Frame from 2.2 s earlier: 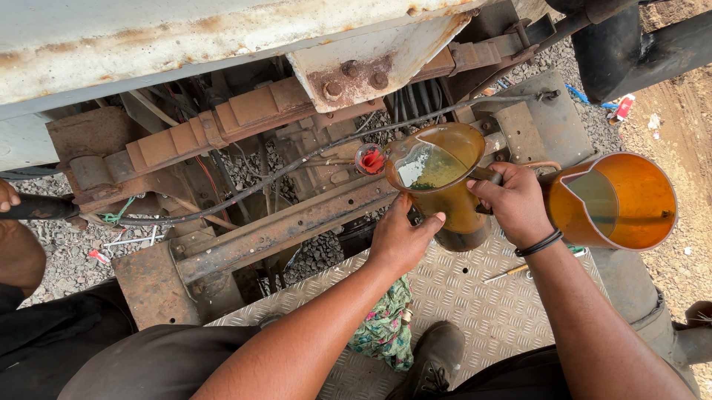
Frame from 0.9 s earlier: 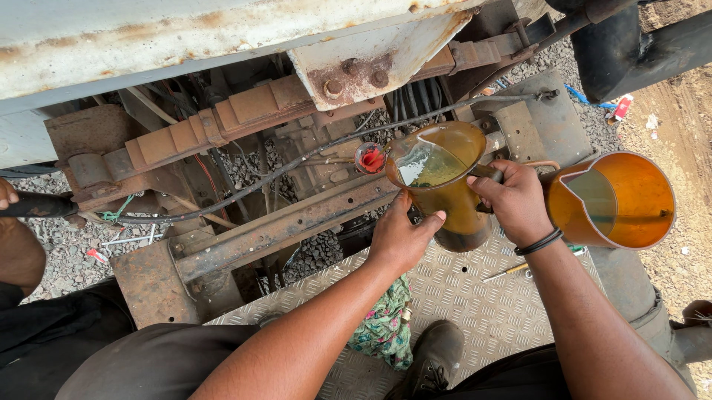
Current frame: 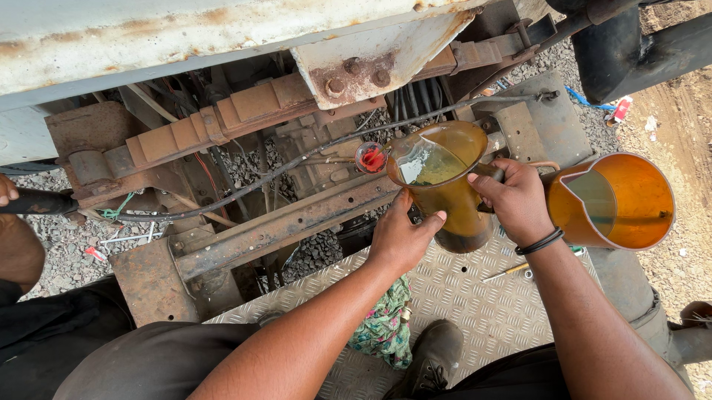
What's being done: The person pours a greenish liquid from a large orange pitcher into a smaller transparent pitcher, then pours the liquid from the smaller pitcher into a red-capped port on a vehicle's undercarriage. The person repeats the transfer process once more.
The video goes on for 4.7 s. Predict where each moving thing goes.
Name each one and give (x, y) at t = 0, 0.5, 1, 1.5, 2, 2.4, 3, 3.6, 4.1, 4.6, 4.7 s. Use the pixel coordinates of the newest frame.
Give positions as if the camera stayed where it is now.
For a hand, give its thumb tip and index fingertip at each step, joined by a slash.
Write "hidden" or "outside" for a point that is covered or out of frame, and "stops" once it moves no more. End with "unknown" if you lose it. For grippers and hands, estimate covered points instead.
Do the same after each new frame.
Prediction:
left hand: (441, 215)/(422, 188) (441, 215)/(421, 185) (441, 214)/(420, 185) (441, 215)/(417, 185) (441, 214)/(416, 186) (440, 214)/(415, 182) (441, 214)/(417, 184) (440, 214)/(409, 181) stops

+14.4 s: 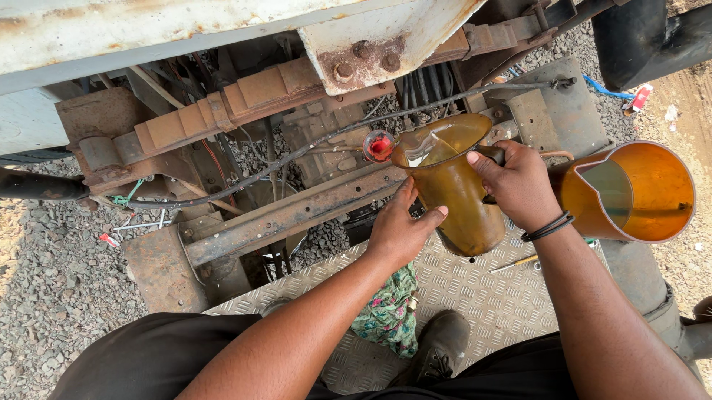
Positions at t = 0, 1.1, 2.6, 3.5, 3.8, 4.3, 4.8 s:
smaller translucent amber pitcher: (453, 182) (450, 181) (452, 173) (452, 167) stops
left hand: (444, 211)/(405, 177) (443, 206)/(405, 175) (438, 198)/(406, 171) (397, 179)/(380, 173) (394, 177)/(375, 172) (409, 186)/(392, 146) (408, 181)/(397, 149)
right hand: (468, 156)/(479, 170) (464, 155)/(474, 166) (466, 148)/(474, 157) (467, 145)/(478, 155) stops

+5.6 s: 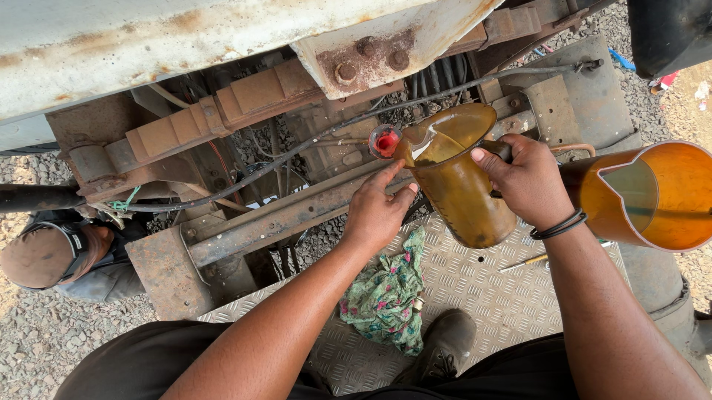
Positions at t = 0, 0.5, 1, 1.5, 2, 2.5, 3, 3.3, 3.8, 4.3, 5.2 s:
smaller translucent amber pitcher: (459, 174) (459, 174) (461, 174) (461, 174) (461, 174) (462, 173) (464, 171) (464, 171) (466, 170) (466, 167) (465, 161)
left hand: (415, 187)/(397, 160) (413, 187)/(397, 161) (405, 187)/(398, 160) (394, 195)/(399, 162) (398, 190)/(399, 163) (400, 194)/(400, 163) (409, 211)/(399, 161) (415, 222)/(398, 164) stops
right hand: (473, 155)/(488, 164) (472, 153)/(488, 161) (472, 153)/(489, 162) (473, 152)/(491, 163) (472, 154)/(491, 163) (473, 153)/(492, 161) (476, 151)/(498, 164) (479, 150)/(497, 163) (482, 148)/(499, 159) (482, 143)/(506, 154) (479, 140)/(510, 148)

